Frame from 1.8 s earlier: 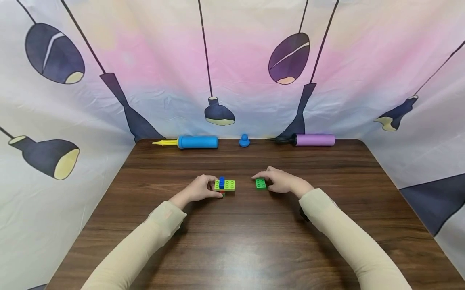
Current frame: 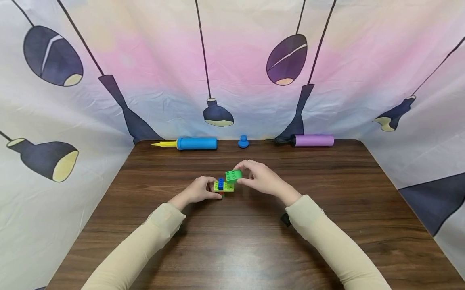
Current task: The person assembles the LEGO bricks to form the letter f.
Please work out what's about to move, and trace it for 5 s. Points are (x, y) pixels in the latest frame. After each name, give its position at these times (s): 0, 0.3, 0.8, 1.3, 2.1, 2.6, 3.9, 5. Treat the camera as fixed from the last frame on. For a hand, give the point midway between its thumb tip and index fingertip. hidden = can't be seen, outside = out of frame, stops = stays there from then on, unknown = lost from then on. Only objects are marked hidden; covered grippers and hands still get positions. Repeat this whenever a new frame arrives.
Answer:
green square LEGO brick: (233, 176) (229, 176) (225, 178) (225, 178) (225, 179) (225, 180) (242, 165) (252, 164)
LEGO stack with lime plate and blue brick: (224, 187) (224, 188) (224, 189) (224, 188) (224, 188) (223, 189) (237, 177) (249, 176)
left hand: (213, 194) (214, 194) (213, 194) (213, 194) (214, 194) (214, 194) (227, 186) (239, 189)
right hand: (230, 177) (226, 177) (222, 179) (221, 180) (221, 181) (221, 182) (240, 166) (252, 163)

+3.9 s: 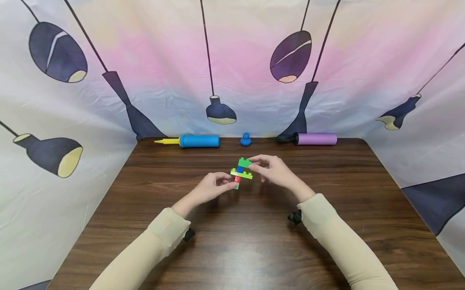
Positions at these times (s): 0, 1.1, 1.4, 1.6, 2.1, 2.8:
green square LEGO brick: (245, 163) (254, 162) (255, 162) (254, 164) (254, 168) (253, 172)
LEGO stack with lime plate and blue brick: (240, 175) (252, 174) (251, 174) (250, 175) (250, 178) (249, 182)
left hand: (229, 183) (241, 187) (241, 186) (241, 186) (239, 189) (238, 192)
right hand: (243, 163) (255, 161) (255, 162) (254, 164) (253, 169) (253, 174)

